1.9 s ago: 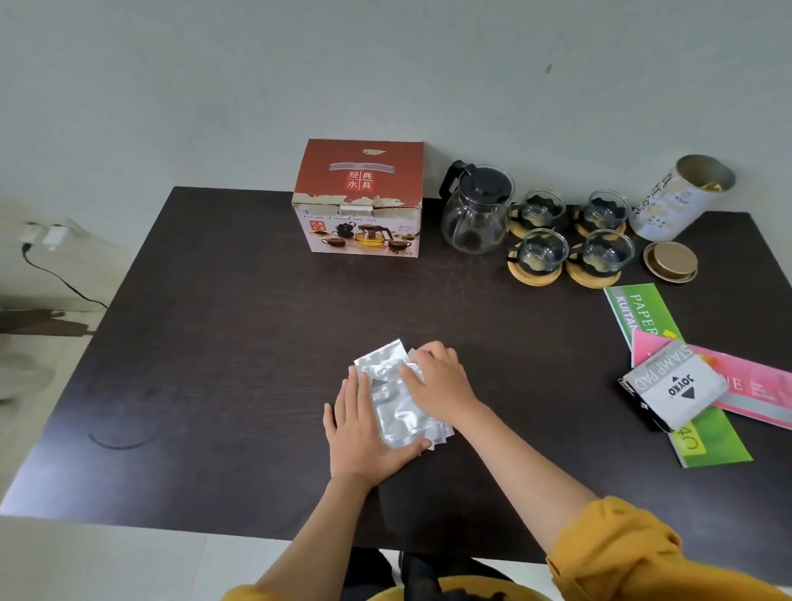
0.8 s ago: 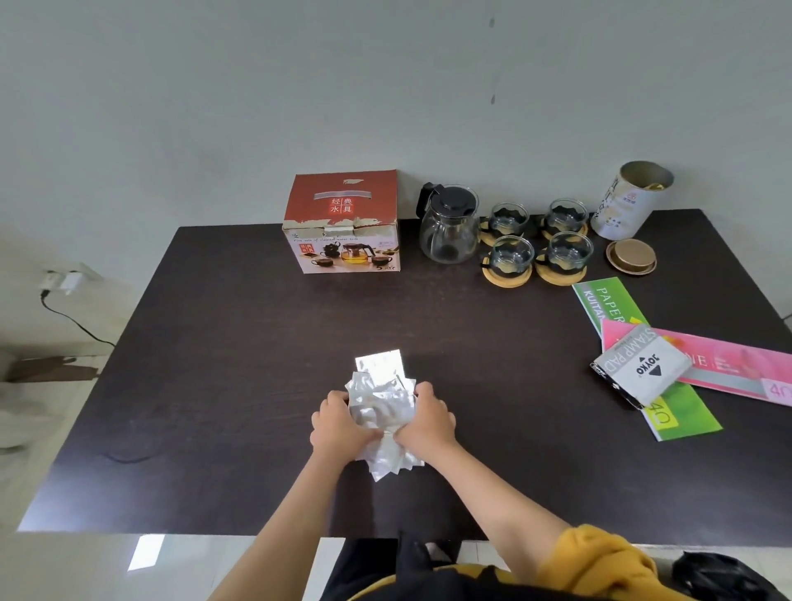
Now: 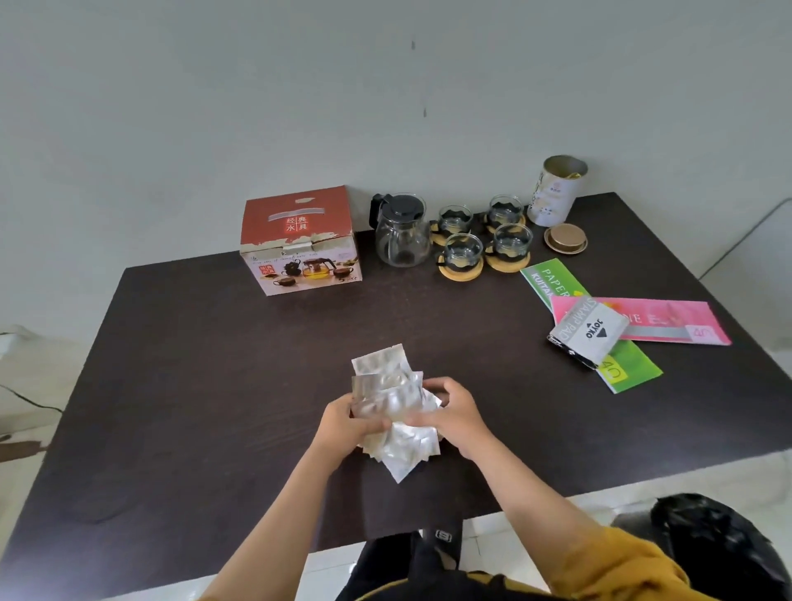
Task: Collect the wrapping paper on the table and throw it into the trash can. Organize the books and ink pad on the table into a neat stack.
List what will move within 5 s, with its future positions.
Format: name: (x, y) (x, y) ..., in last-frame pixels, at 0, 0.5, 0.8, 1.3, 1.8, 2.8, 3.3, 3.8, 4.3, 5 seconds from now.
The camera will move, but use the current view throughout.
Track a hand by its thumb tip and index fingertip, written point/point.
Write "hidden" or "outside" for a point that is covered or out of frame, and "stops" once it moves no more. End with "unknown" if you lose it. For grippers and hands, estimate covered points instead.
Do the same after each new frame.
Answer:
bunch of silver foil wrappers: (394, 410) (456, 443) (554, 500) outside outside hidden hidden hidden hidden hidden
pink receipt book: (641, 318) (641, 318) (641, 318) (641, 318) (641, 318) (641, 318) (641, 318) (641, 318) (635, 321) (603, 345)
green receipt book: (589, 326) (589, 326) (589, 326) (589, 326) (589, 326) (589, 326) (589, 326) (589, 326) (592, 326) (592, 369)
grey Joyko stamp pad box: (589, 331) (589, 331) (589, 331) (589, 331) (589, 331) (589, 331) (589, 331) (589, 331) (589, 329) (555, 301)
left hand: (389, 431)/(379, 412) (451, 458)/(450, 439) (539, 512)/(540, 489) outside outside outside (786, 481)/(765, 473) (643, 371)/(583, 360) (625, 374)/(549, 337) (648, 396)/(575, 343)
right hand: (405, 422)/(420, 389) (473, 438)/(491, 449) (579, 511)/(584, 512) outside outside outside outside (691, 347)/(692, 331) (651, 347)/(646, 293) (608, 350)/(617, 336)

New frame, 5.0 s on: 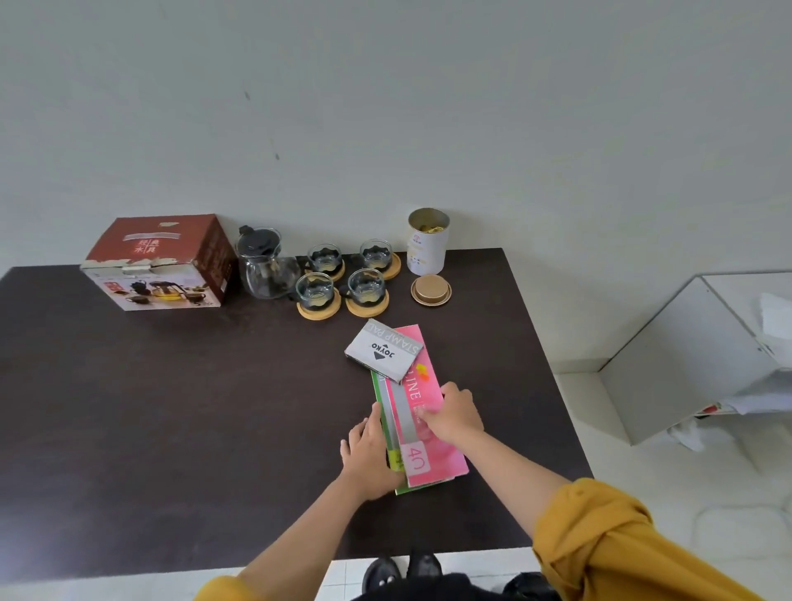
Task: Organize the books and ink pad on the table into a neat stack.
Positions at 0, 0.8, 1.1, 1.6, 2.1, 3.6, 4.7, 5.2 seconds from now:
grey Joyko stamp pad box: (384, 349) (384, 349) (384, 349) (384, 349) (384, 349) (379, 351) (400, 353) (405, 353)
left hand: (422, 465)/(378, 399) (409, 463)/(387, 405) (403, 463)/(385, 403) (405, 461)/(384, 402) (402, 447)/(373, 403) (372, 373)/(331, 364) (392, 365)/(387, 363) (395, 369)/(396, 361)
right hand: (418, 410)/(438, 396) (420, 432)/(426, 398) (421, 429)/(430, 403) (424, 428)/(433, 408) (429, 426)/(430, 409) (405, 361)/(410, 342) (414, 355)/(412, 354) (418, 356)/(417, 356)

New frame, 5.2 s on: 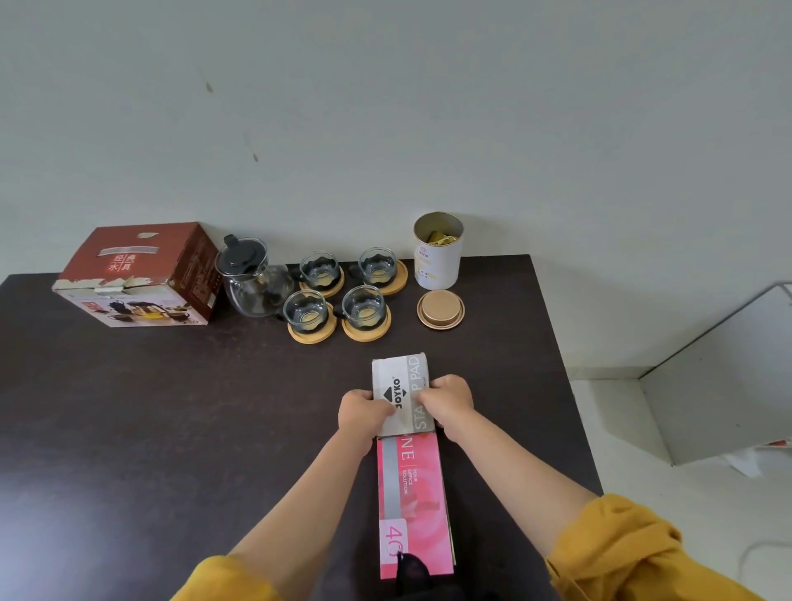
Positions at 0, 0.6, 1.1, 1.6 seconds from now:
pink receipt book: (412, 468) (497, 406) (513, 332) (511, 323)
grey Joyko stamp pad box: (403, 394) (494, 341) (504, 276) (500, 268)
left hand: (391, 412)/(392, 402) (481, 354)/(472, 346) (495, 290)/(482, 284) (488, 284)/(482, 277)
right hand: (419, 396)/(418, 396) (510, 352)/(505, 345) (519, 286)/(514, 283) (514, 276)/(512, 283)

